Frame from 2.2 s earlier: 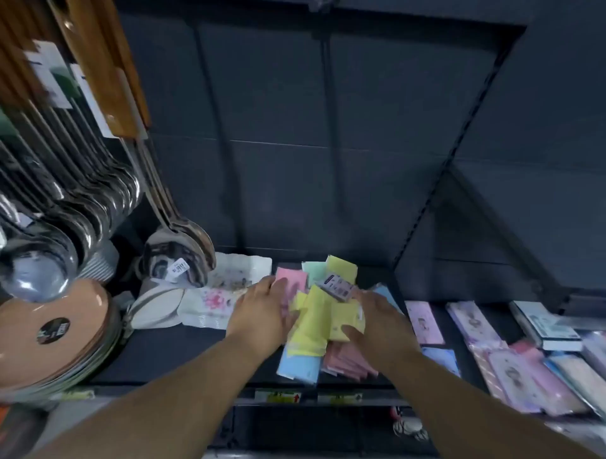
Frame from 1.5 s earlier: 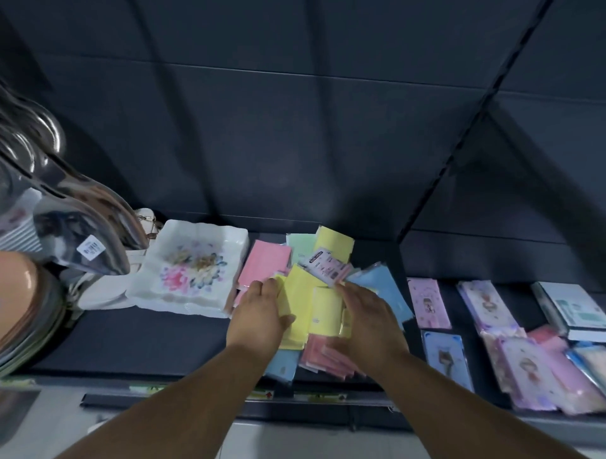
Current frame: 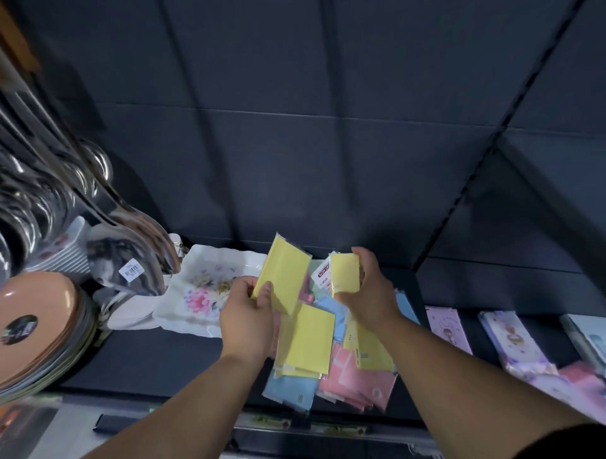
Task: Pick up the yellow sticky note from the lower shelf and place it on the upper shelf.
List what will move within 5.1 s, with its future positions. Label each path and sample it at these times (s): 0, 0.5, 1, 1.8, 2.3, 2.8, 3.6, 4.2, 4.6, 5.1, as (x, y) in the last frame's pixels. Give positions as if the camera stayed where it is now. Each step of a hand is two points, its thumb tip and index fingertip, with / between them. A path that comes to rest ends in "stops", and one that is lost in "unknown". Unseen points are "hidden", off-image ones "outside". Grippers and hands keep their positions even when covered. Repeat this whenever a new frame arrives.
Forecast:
large yellow sticky note pack: (283, 273) (379, 177) outside outside (582, 157) stops
small yellow sticky note pack: (345, 274) (518, 157) outside outside outside outside outside outside stops
small pink sticky note pack with white label: (324, 274) (488, 141) outside outside outside outside outside outside hidden hidden
left hand: (264, 281)/(265, 287) (365, 184)/(365, 186) outside outside outside outside outside outside/(573, 102) (317, 212)/(292, 166) (292, 326)/(284, 283)
right hand: (341, 293)/(351, 251) (486, 203)/(571, 90) outside outside outside outside outside outside (372, 194)/(379, 141) (371, 332)/(378, 291)

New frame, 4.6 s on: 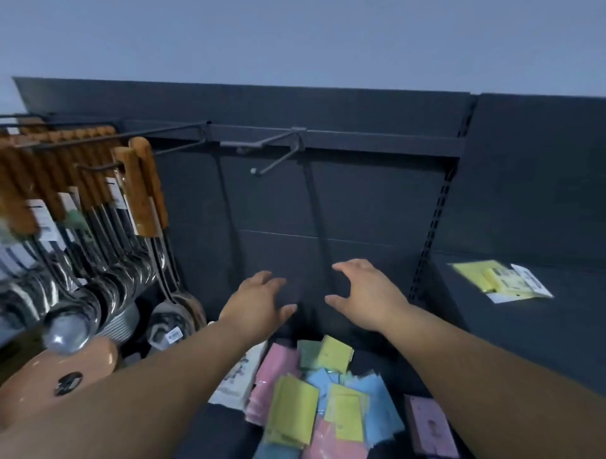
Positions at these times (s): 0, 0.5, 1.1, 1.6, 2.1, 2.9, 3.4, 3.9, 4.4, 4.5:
large yellow sticky note pack: (294, 409) (294, 409) (294, 409) (306, 413) (307, 412) (295, 363) (316, 369) (319, 370) (322, 353) (325, 345)
small yellow sticky note pack: (344, 403) (344, 403) (344, 403) (336, 405) (334, 407) (314, 370) (337, 372) (340, 372) (345, 364) (349, 357)
large pink sticky note pack: (278, 364) (278, 364) (278, 364) (278, 364) (278, 364) (278, 364) (278, 364) (290, 358) (279, 339) (281, 333)
left hand: (296, 302)/(284, 272) (278, 391)/(275, 356) (298, 420)/(293, 361) (298, 414)/(304, 363) (299, 416)/(295, 374) (283, 364)/(287, 366) (286, 358)/(279, 355) (293, 376)/(283, 339) (278, 325)/(277, 320) (276, 319)/(277, 314)
right hand: (326, 293)/(334, 261) (340, 402)/(348, 368) (333, 443)/(346, 386) (328, 437)/(339, 384) (325, 442)/(340, 388) (302, 384)/(320, 359) (334, 373)/(342, 353) (335, 375)/(342, 355) (341, 362)/(350, 344) (345, 353)/(354, 336)

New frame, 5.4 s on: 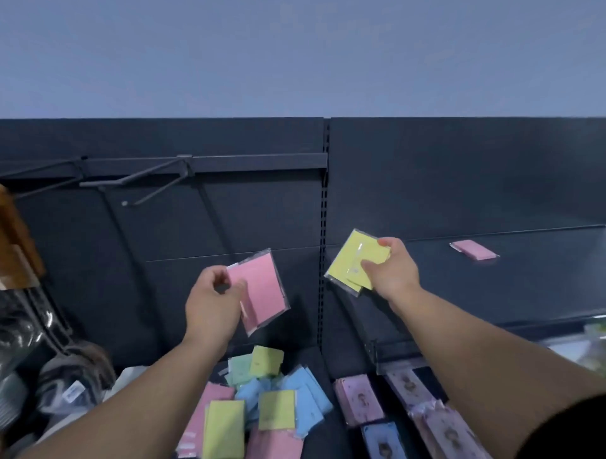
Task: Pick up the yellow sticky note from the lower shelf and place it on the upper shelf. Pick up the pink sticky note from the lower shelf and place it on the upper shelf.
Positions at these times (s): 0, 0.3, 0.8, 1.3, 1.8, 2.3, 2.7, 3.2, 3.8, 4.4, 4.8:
large yellow sticky note pack: (351, 260) (373, 251) (377, 256) stops
small yellow sticky note pack: (368, 264) (391, 250) (390, 255) stops
large pink sticky note pack: (259, 291) (310, 258) (405, 227) (498, 241) (493, 251) stops
large yellow sticky note pack: (224, 429) (224, 429) (224, 429) (224, 429) (224, 429) (224, 429) (224, 429) (224, 429) (225, 425) (249, 377) (261, 368)
small yellow sticky note pack: (276, 410) (276, 410) (276, 410) (276, 410) (276, 410) (276, 410) (276, 410) (276, 410) (274, 408) (286, 376) (287, 376)
left hand: (240, 276)/(235, 275) (288, 246)/(287, 242) (384, 217)/(383, 211) (463, 236)/(445, 222) (439, 242)/(417, 226) (313, 264)/(277, 247) (190, 343)/(157, 330) (197, 431)/(184, 415) (227, 438)/(204, 431) (244, 379)/(237, 383) (270, 375)/(258, 375)
right hand: (366, 258)/(377, 238) (390, 247)/(398, 226) (422, 218)/(414, 223) (514, 235)/(509, 223) (463, 246)/(456, 226) (336, 267)/(330, 237) (215, 319)/(227, 288) (264, 415)/(275, 379) (275, 426)/(279, 380) (283, 394)/(294, 361) (287, 382)/(295, 361)

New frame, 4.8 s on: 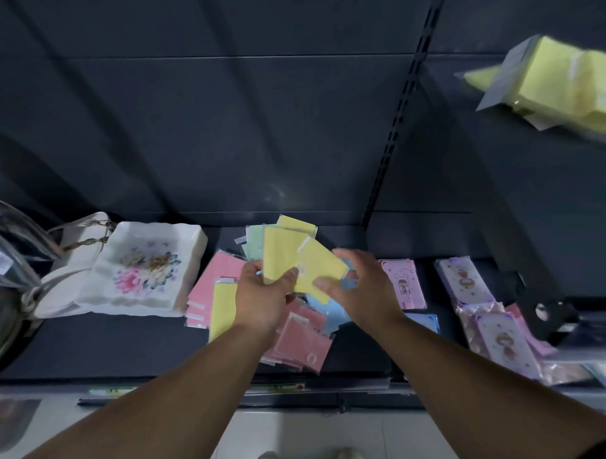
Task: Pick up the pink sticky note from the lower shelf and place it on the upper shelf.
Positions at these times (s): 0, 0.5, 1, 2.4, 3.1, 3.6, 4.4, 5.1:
large yellow sticky note pack: (283, 254) (258, 264) (250, 260) (205, 129) outside outside (589, 104) (589, 104)
small yellow sticky note pack: (319, 270) (293, 276) (289, 269) (270, 136) outside outside stops
small blue sticky note pack: (331, 305) (333, 303) (339, 273) (347, 128) hidden outside outside outside
left hand: (295, 266)/(279, 262) (272, 277)/(253, 275) (266, 271)/(249, 270) (217, 141)/(192, 130) outside outside outside outside
right hand: (318, 278)/(332, 250) (332, 295)/(356, 268) (351, 259)/(359, 273) (358, 150)/(389, 111) outside outside outside outside

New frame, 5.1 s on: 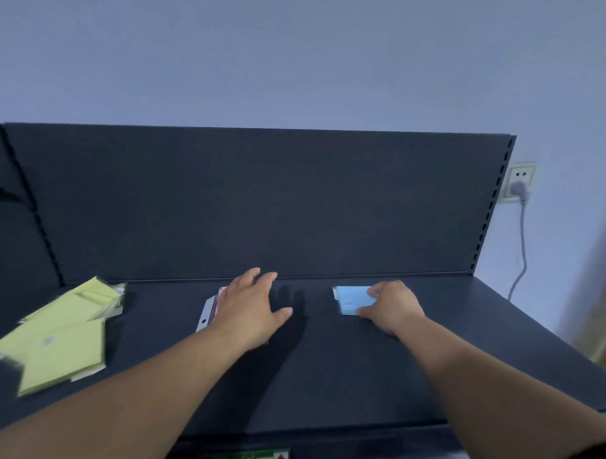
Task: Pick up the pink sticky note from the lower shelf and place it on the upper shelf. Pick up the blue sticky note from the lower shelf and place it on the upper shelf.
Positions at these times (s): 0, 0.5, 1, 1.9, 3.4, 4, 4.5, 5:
large blue sticky note pack: (12, 456) (12, 456) (12, 456) (12, 456) (12, 456) outside outside outside
left hand: (293, 302)/(273, 263) (207, 315)/(185, 272) outside outside outside outside outside outside
right hand: (361, 307)/(370, 290) (246, 311)/(260, 279) outside outside outside (5, 458)/outside outside outside

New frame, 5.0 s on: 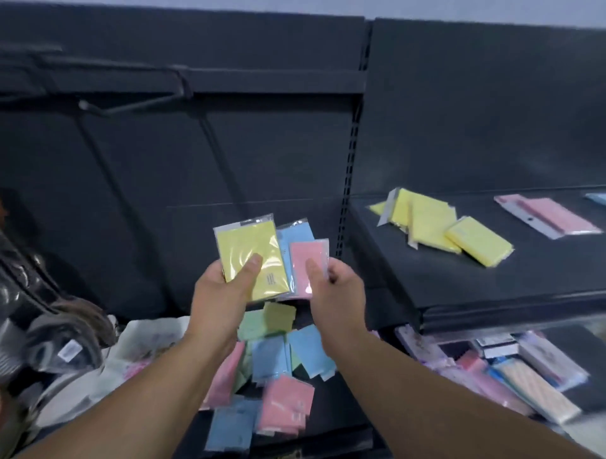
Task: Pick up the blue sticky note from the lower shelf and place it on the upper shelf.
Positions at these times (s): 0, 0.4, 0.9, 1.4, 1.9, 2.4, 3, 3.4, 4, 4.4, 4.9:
large yellow sticky note pack: (252, 259) (348, 212) (531, 221) (470, 230) (447, 224) stops
small pink sticky note pack: (310, 267) (436, 228) outside outside outside outside outside outside outside outside hidden
large blue sticky note pack: (294, 244) (398, 193) (580, 230) outside (575, 210) (601, 199) outside (605, 202) (605, 202) (605, 202) hidden
left hand: (258, 255)/(257, 259) (373, 205)/(366, 207) (580, 218)/(563, 222) (495, 224)/(462, 195) outside/(574, 167) outside outside outside/(604, 165) (566, 209)/(524, 181) (523, 250)/(464, 215) outside
right hand: (312, 264)/(327, 290) (421, 221)/(410, 216) outside outside outside outside outside outside (602, 216)/(574, 193) (560, 251)/(527, 211) outside/(358, 378)

